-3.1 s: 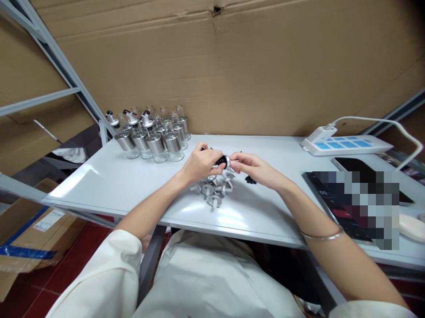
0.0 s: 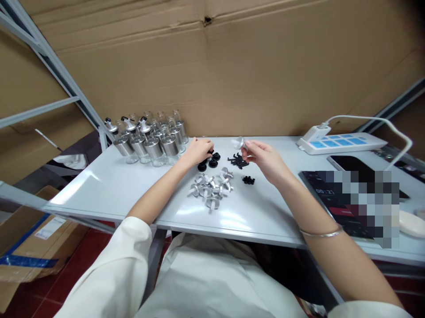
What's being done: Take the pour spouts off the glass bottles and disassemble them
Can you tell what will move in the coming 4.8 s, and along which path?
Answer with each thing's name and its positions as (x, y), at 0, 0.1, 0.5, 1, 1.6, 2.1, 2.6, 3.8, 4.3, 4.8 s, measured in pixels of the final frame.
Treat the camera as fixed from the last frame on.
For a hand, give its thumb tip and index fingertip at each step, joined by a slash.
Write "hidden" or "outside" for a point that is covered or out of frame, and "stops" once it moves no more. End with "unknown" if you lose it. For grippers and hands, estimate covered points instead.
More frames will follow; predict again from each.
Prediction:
silver metal spout: (238, 143) (235, 146) (224, 161) hidden hidden hidden hidden hidden hidden hidden
glass bottle with steel sleeve: (153, 149) (153, 149) (153, 149) (153, 149) (153, 149) (153, 149) (153, 149) (153, 149) (232, 189) (257, 205)
silver metal spout: (145, 126) (145, 126) (145, 126) (145, 126) (145, 126) (145, 126) (145, 126) (142, 128) (239, 175) (265, 190)
black plastic spout lever: (143, 118) (143, 118) (143, 118) (143, 118) (143, 118) (143, 118) (143, 118) (140, 118) (253, 155) (277, 179)
left hand: (210, 154)/(211, 152) (209, 155)/(212, 152) (216, 182)/(217, 156) (212, 218)/(217, 174) (200, 154)/(205, 146) (204, 144)/(209, 145) (204, 149)/(207, 146) (150, 126)/(135, 117) (254, 186)/(237, 147) (276, 206)/(262, 176)
right hand: (242, 141)/(243, 153) (238, 147)/(239, 156) (228, 161)/(226, 164) (212, 181)/(207, 176) (222, 159)/(210, 161) (232, 158)/(217, 159) (240, 150)/(224, 151) (274, 146)/(250, 141) (290, 196)/(290, 166) (250, 194)/(248, 172)

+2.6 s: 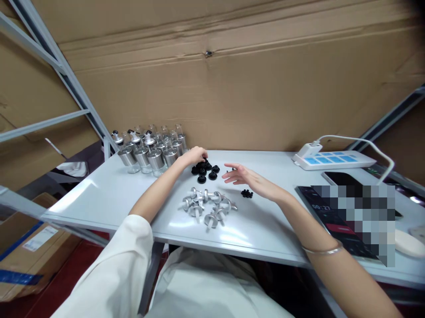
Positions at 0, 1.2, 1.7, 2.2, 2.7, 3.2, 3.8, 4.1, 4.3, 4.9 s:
glass bottle with steel sleeve: (156, 159) (156, 161) (229, 203) (253, 219) (246, 215) (247, 219) (244, 215) (245, 216) (248, 219) (238, 232)
silver metal spout: (150, 140) (147, 141) (235, 191) (259, 205) (253, 203) (252, 205) (252, 202) (253, 202) (258, 202) (284, 196)
black plastic spout lever: (148, 133) (146, 132) (247, 174) (270, 195) (259, 191) (259, 192) (263, 192) (265, 190) (264, 184) (287, 185)
left hand: (204, 161)/(207, 158) (155, 139)/(142, 131) (249, 200)/(233, 166) (271, 221)/(256, 191) (260, 213)/(249, 195) (254, 211)/(255, 193) (258, 216)/(251, 196) (260, 216)/(253, 197) (262, 218)/(252, 193) (249, 238)/(242, 204)
right hand: (237, 165)/(223, 165) (267, 164)/(247, 157) (281, 211)/(279, 184) (247, 208)/(245, 187) (246, 208)/(235, 198) (252, 198)/(232, 197) (266, 200)/(242, 196) (267, 197)/(244, 197) (266, 189)/(246, 195) (291, 186)/(281, 195)

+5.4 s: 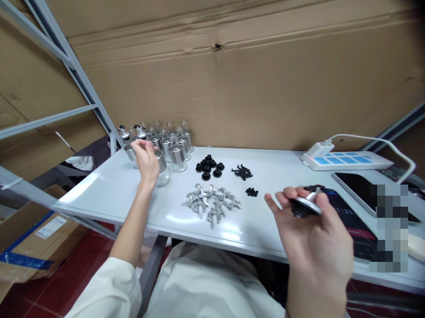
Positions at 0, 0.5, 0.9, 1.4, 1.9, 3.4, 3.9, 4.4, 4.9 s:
glass bottle with steel sleeve: (158, 165) (162, 155) stops
silver metal spout: (309, 203) (296, 195) (264, 187) (227, 184) (226, 186) (219, 178) (220, 178) (220, 180) (220, 182)
black plastic spout lever: (313, 189) (305, 183) (272, 169) (235, 177) (233, 179) (264, 170) (251, 172) hidden hidden
black rubber stopper: (301, 210) (291, 204) (261, 196) (221, 185) (220, 189) (214, 183) stops
left hand: (148, 141)/(147, 145) (160, 140)/(156, 137) (200, 162)/(194, 148) (239, 195)/(226, 184) (235, 198)/(220, 189) (226, 182)/(213, 182) (227, 184)/(214, 184) (226, 185)/(214, 184) (227, 187)/(216, 186)
right hand: (319, 190)/(308, 199) (312, 185)/(294, 189) (266, 172)/(254, 180) (229, 182)/(225, 180) (222, 183)/(236, 186) (256, 161)/(257, 164) (251, 169)/(250, 168) (245, 165)/(246, 168) (227, 176)/(233, 188)

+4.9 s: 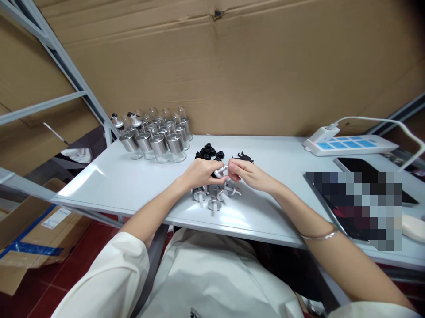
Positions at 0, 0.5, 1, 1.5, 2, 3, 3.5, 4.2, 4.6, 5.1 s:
silver metal spout: (220, 171) (224, 175) (217, 167) (218, 167) (220, 170) (233, 166) (230, 167) (223, 162) (228, 162) (226, 171)
black rubber stopper: (214, 175) (217, 177) (211, 172) (212, 172) (214, 172) (227, 166) (224, 166) (220, 161) (223, 160) (222, 169)
left hand: (227, 176)/(216, 175) (230, 178)/(220, 175) (225, 172)/(214, 172) (225, 172)/(214, 172) (224, 176)/(219, 170) (229, 172)/(227, 165) (228, 169)/(223, 165) (220, 152)/(215, 168) (226, 156)/(218, 168) (226, 164)/(221, 168)
right hand: (228, 164)/(234, 177) (231, 165)/(245, 181) (248, 152)/(248, 152) (260, 175)/(255, 175) (256, 170)/(253, 173) (233, 167)/(239, 176) (231, 168)/(231, 175) (229, 167)/(227, 166) (231, 164)/(229, 163) (226, 168)/(236, 183)

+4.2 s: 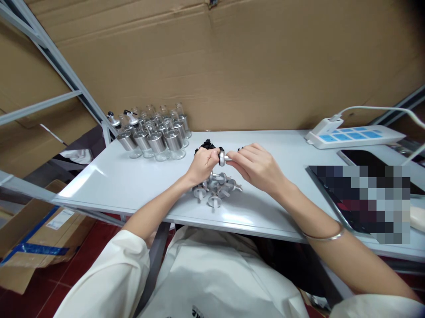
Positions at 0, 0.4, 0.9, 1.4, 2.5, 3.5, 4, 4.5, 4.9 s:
silver metal spout: (222, 158) (227, 157) (226, 166) (224, 167) (224, 159) (240, 147) (232, 156) (222, 173) hidden
black rubber stopper: (219, 157) (222, 155) (222, 165) (221, 165) (219, 157) (214, 151) (205, 154) hidden hidden
left hand: (219, 148)/(214, 164) (225, 151)/(218, 164) (225, 160)/(220, 164) (221, 163)/(214, 167) (218, 146)/(209, 164) (212, 150)/(219, 150) (203, 150)/(209, 151) (207, 204)/(206, 161) (208, 214)/(210, 165)
right hand: (228, 162)/(227, 161) (231, 160)/(229, 159) (225, 164)/(237, 179) (223, 167)/(229, 178) (227, 164)/(227, 163) (246, 150)/(237, 148) (237, 160)/(235, 157) (229, 173)/(223, 175) (214, 207)/(219, 165)

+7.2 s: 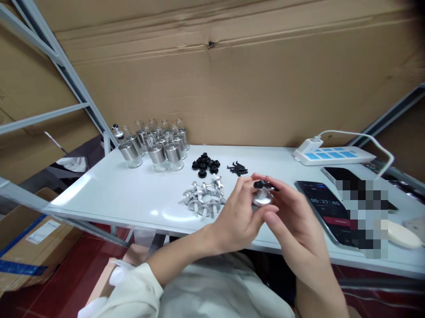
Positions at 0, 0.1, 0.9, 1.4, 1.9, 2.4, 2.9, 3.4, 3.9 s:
glass bottle with steel sleeve: (255, 208) (253, 202) (252, 204) (252, 202) (253, 194) (173, 180) (143, 155) stops
silver pour spout with black lever and stopper: (262, 194) (260, 189) (259, 185) (266, 187) (284, 184) (283, 191) (269, 192) (266, 194) (233, 199)
left hand: (276, 207)/(269, 185) (275, 202)/(260, 181) (261, 200)/(259, 180) (267, 198)/(263, 177) (274, 199)/(251, 174) (157, 155)/(155, 154) (134, 137)/(135, 138) (140, 133)/(142, 132) (233, 216)/(230, 193)
right hand: (263, 212)/(267, 180) (256, 204)/(263, 174) (258, 183)/(255, 174) (276, 184)/(273, 177) (295, 177)/(282, 181) (294, 184)/(282, 187) (282, 182)/(275, 186) (277, 184)/(271, 187) (234, 192)/(233, 190)

